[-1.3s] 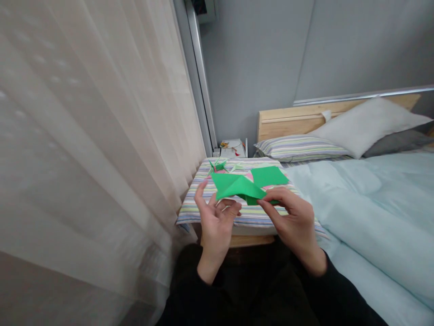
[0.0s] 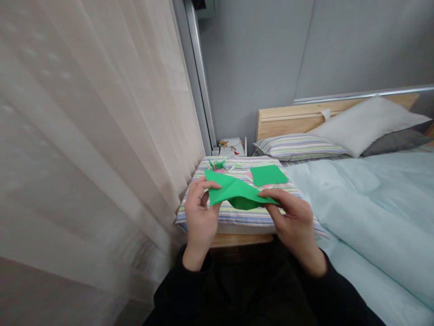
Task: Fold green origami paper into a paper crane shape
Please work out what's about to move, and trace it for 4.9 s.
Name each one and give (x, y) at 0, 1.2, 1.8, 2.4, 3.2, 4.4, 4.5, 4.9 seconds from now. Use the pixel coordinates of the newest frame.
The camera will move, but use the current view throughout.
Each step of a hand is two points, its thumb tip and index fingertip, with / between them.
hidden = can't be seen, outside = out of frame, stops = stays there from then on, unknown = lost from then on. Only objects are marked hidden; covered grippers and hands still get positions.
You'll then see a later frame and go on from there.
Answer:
creased green origami paper: (239, 191) (248, 202) (252, 228) (250, 233) (257, 237) (258, 234) (260, 236) (261, 237)
left hand: (227, 191)/(219, 187) (247, 206)/(247, 207) (259, 242)/(269, 230) (261, 220)/(255, 227) (258, 218)/(255, 223) (262, 219)/(261, 226) stops
right hand: (266, 201)/(258, 198) (259, 204)/(263, 209) (257, 217)/(265, 222) (268, 218)/(277, 226) (269, 215)/(278, 225) (276, 214)/(284, 220) stops

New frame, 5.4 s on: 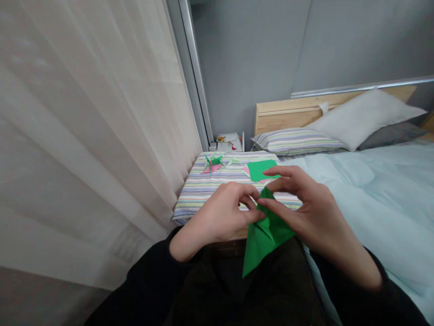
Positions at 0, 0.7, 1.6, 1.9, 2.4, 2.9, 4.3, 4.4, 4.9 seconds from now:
creased green origami paper: (266, 231) (258, 210) (262, 201) (261, 207) (251, 205) (250, 197) (247, 221) (249, 223) (255, 222)
left hand: (264, 216)/(262, 214) (251, 196)/(251, 198) (253, 207)/(237, 169) (243, 202)/(233, 186) (242, 196)/(233, 185) (235, 195)/(228, 179) (234, 189)/(227, 203) (232, 189)/(225, 204) (242, 206)/(251, 205)
right hand: (265, 198)/(267, 176) (256, 200)/(255, 205) (264, 201)/(264, 191) (275, 195)/(276, 194) (264, 199)/(267, 177) (262, 196)/(263, 178) (251, 204)/(257, 216) (255, 203)/(260, 215) (250, 239)/(248, 219)

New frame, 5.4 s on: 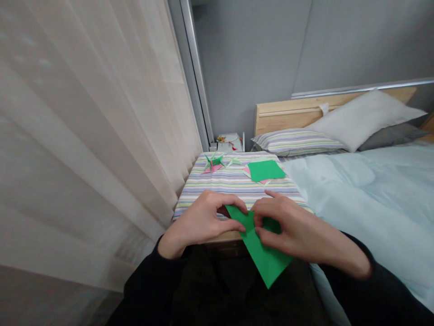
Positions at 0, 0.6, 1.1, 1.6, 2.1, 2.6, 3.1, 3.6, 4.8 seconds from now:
creased green origami paper: (263, 249) (273, 253) (258, 232) (255, 228) (254, 232) (252, 231) (255, 228) (254, 229) (260, 230)
left hand: (248, 228)/(248, 215) (242, 229)/(248, 219) (249, 215)/(244, 216) (249, 211)/(236, 206) (250, 206)/(237, 198) (252, 211)/(247, 199) (251, 207)/(243, 201) (250, 204)/(241, 200) (242, 197)/(243, 198)
right hand: (259, 231)/(258, 235) (250, 232)/(258, 229) (248, 237)/(252, 227) (252, 216)/(259, 226) (257, 217)/(267, 233) (253, 214)/(258, 226) (253, 210)/(257, 222) (252, 211)/(262, 224) (254, 211)/(258, 221)

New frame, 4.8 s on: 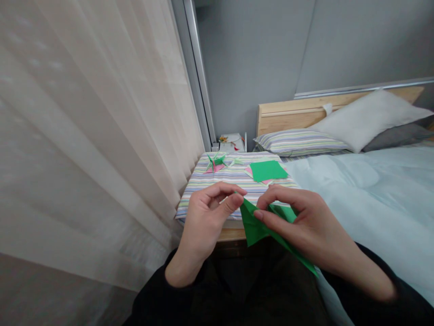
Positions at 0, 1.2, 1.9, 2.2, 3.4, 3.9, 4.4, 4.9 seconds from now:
creased green origami paper: (263, 228) (259, 229) (261, 231) (262, 233) (253, 246) (255, 234) (252, 230) (251, 230)
left hand: (245, 196)/(246, 197) (250, 199)/(247, 204) (256, 203)/(249, 212) (255, 203)/(252, 211) (248, 203)/(239, 203) (257, 207)/(249, 211) (246, 198)/(243, 205) (249, 199)/(243, 208)
right hand: (257, 210)/(261, 220) (253, 211)/(256, 220) (254, 209)/(257, 221) (253, 209)/(258, 221) (250, 214)/(254, 222) (253, 209)/(255, 220) (248, 212)/(252, 221) (249, 213)/(251, 218)

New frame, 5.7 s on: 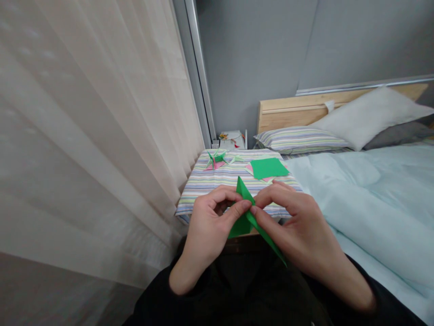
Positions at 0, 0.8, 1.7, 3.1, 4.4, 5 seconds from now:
creased green origami paper: (252, 220) (249, 225) (251, 245) (252, 236) stops
left hand: (252, 201)/(248, 208) (247, 203)/(237, 217) (248, 222)/(245, 215) (243, 194)/(237, 205) (243, 202)/(245, 206) (242, 207)/(243, 207)
right hand: (257, 209)/(258, 218) (253, 209)/(255, 219) (249, 219)/(253, 230) (253, 212)/(254, 223) (251, 213)/(254, 222) (251, 216)/(254, 225)

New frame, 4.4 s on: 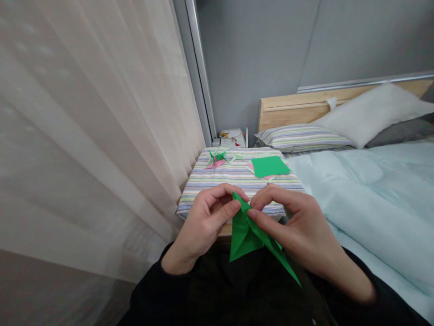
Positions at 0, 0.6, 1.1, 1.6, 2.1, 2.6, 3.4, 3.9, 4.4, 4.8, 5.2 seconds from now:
left hand: (244, 200)/(246, 204) (242, 205)/(244, 205) (244, 203)/(242, 204) (247, 206)/(237, 199) (240, 198)/(232, 203) (248, 203)/(241, 208) (242, 200)/(234, 208) (253, 206)/(237, 217) (249, 215)/(243, 205) (248, 220)/(246, 212) (247, 220)/(247, 214)
right hand: (252, 211)/(255, 220) (252, 214)/(255, 223) (251, 215)/(255, 224) (247, 211)/(251, 218) (247, 214)/(252, 222) (250, 210)/(253, 218) (240, 215)/(244, 225) (243, 221)/(247, 229) (254, 216)/(256, 224) stops

